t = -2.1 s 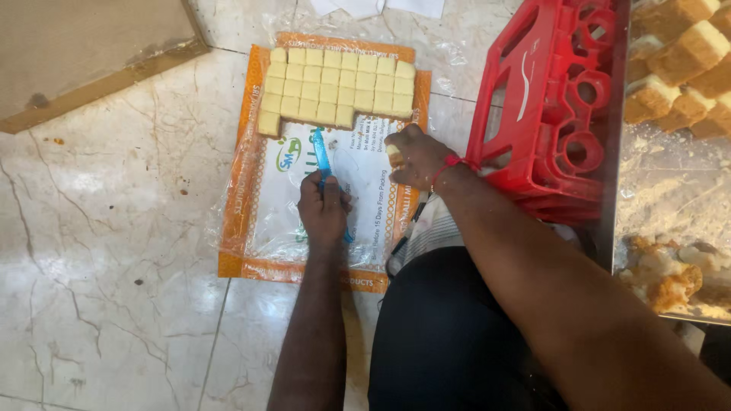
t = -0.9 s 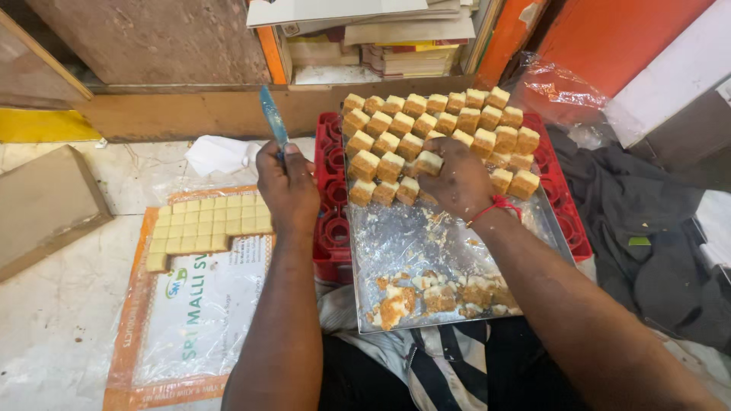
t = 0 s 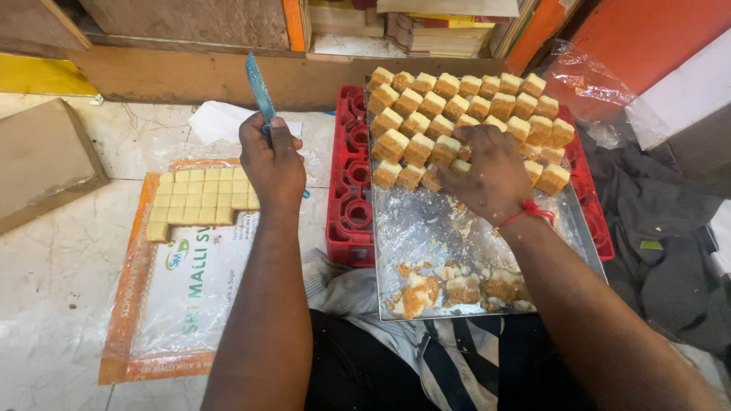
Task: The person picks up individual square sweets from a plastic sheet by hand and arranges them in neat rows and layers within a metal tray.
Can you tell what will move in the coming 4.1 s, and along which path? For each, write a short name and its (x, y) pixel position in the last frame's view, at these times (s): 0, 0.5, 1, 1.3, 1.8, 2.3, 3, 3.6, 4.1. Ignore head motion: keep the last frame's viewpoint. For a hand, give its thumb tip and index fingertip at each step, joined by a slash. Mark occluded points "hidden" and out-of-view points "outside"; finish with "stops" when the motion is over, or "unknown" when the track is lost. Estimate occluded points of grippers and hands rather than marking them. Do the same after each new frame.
blue plastic knife: (262, 99) (269, 98) (183, 175) (219, 243) (229, 236) (232, 238) (221, 260) stops
square yellow and brown sweet: (225, 216) (225, 216) (225, 216) (225, 216) (225, 216) (232, 224) (251, 237) (260, 245) (247, 245)
left hand: (277, 120)/(273, 117) (282, 118)/(276, 114) (197, 194)/(186, 189) (224, 257)/(220, 258) (234, 256)/(228, 253) (236, 256)/(232, 251) (229, 275)/(219, 264) stops
right hand: (438, 171)/(460, 133) (438, 192)/(456, 138) (340, 261)/(351, 242) (258, 223)/(258, 207) (255, 224)/(264, 214) (251, 247)/(247, 220) (263, 252)/(259, 224) (270, 262)/(260, 232) (258, 256)/(250, 227)

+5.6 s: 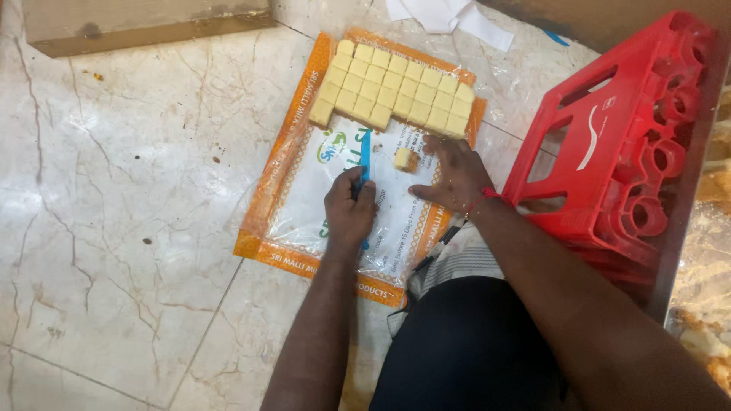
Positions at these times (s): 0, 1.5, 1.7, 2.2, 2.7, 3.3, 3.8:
square yellow and brown sweet: (405, 160) (405, 160) (405, 161) (411, 149) (405, 165) (420, 156) (415, 158)
right hand: (414, 192)/(425, 137) (427, 167)/(416, 141) (418, 175)/(409, 150) (405, 164)/(409, 135) (408, 166)/(411, 148) (418, 163)/(424, 141) (418, 175)/(412, 140)

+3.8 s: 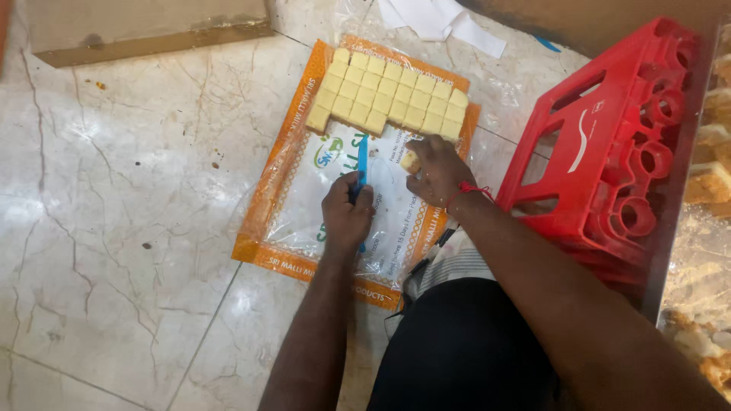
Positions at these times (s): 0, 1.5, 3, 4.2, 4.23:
blue plastic knife: (362, 167) outside (434, 174) (354, 127) (355, 126)
square yellow and brown sweet: (410, 161) outside outside hidden hidden
left hand: (367, 186)/(363, 178) (674, 36)/(659, 26) (435, 200)/(414, 187) (349, 147)/(343, 153) (348, 148)/(343, 153)
right hand: (413, 178)/(406, 144) outside outside (460, 186)/(462, 170) (459, 185)/(461, 169)

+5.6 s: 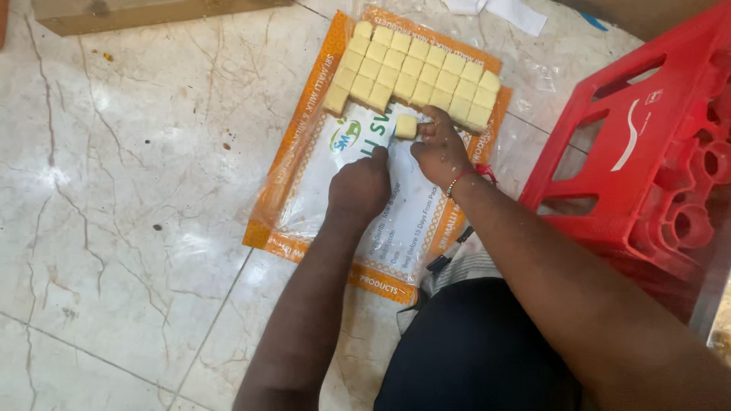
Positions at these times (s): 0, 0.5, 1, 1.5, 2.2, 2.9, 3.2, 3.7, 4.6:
blue plastic knife: (388, 137) (365, 152) (362, 154) (359, 153) (357, 154) (356, 155) (354, 130) (448, 62) outside
square yellow and brown sweet: (405, 127) (407, 156) (414, 163) (423, 147) (418, 153) (416, 160) (384, 139) outside outside
left hand: (379, 169)/(377, 165) (367, 176)/(363, 171) (364, 176)/(359, 173) (362, 175)/(357, 172) (361, 175)/(356, 171) (360, 177)/(354, 172) (358, 170)/(350, 165) (449, 93)/(436, 91) outside/(730, 9)
right hand: (415, 147)/(422, 112) (424, 163)/(404, 133) (414, 184)/(417, 145) (410, 165)/(426, 121) (420, 164)/(425, 127) (416, 176)/(411, 147) (368, 161)/(374, 121) outside outside

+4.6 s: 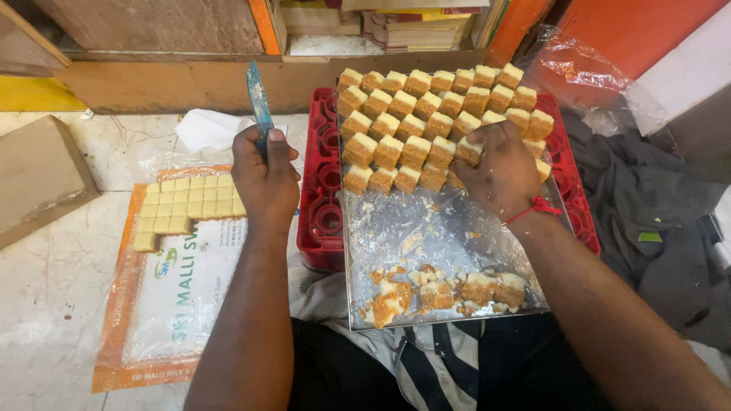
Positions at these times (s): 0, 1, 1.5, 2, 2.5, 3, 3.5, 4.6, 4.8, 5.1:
blue plastic knife: (260, 110) (262, 110) (205, 183) (189, 268) (175, 340) (163, 403) (150, 393) (268, 280) (268, 288) (269, 288)
square yellow and brown sweet: (469, 151) (474, 171) (474, 171) (474, 171) hidden hidden hidden hidden hidden hidden
orange and white plastic-covered sheet: (185, 277) (185, 277) (185, 277) (185, 277) (185, 277) (213, 279) (216, 281) (228, 323) stops
left hand: (276, 132)/(273, 133) (277, 134)/(273, 133) (213, 204)/(203, 199) (290, 317)/(273, 317) (254, 343)/(239, 339) (178, 377)/(190, 380) (177, 385)/(182, 389) (268, 310)/(266, 311) (267, 312)/(267, 311) (269, 315)/(265, 304)
right hand: (457, 166)/(476, 137) (479, 203)/(495, 159) (517, 233)/(518, 237) (508, 246)/(523, 237) (517, 239)/(528, 229) (509, 238)/(518, 228) (505, 242)/(511, 231) (292, 256)/(291, 250) (301, 266)/(299, 260) (297, 288)/(292, 271)

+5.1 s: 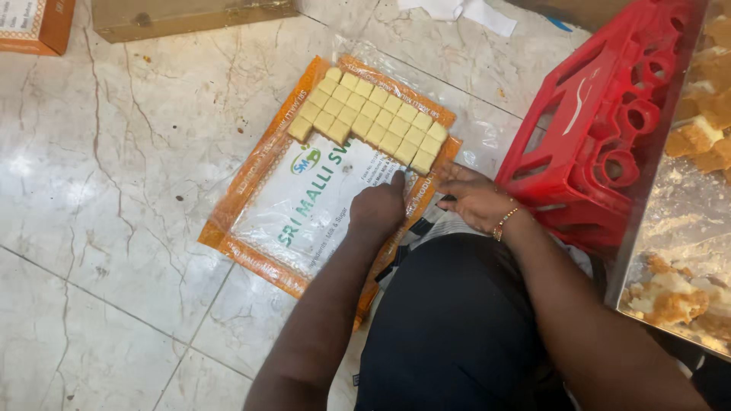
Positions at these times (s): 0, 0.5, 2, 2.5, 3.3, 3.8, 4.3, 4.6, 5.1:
blue plastic knife: (407, 170) (413, 180) (383, 173) stops
square yellow and brown sweet: (423, 162) (429, 168) (424, 161) (420, 171) (421, 178) (422, 177) (426, 175) stops
left hand: (398, 198)/(394, 184) (397, 201)/(402, 183) (390, 192)/(383, 188) stops
right hand: (439, 184)/(432, 162) (439, 184)/(430, 161) (425, 176)/(427, 150) (419, 192)/(421, 158) (423, 189)/(425, 170) (422, 196)/(421, 167) (424, 200)/(425, 156) (433, 193)/(442, 168) (435, 195)/(436, 166)

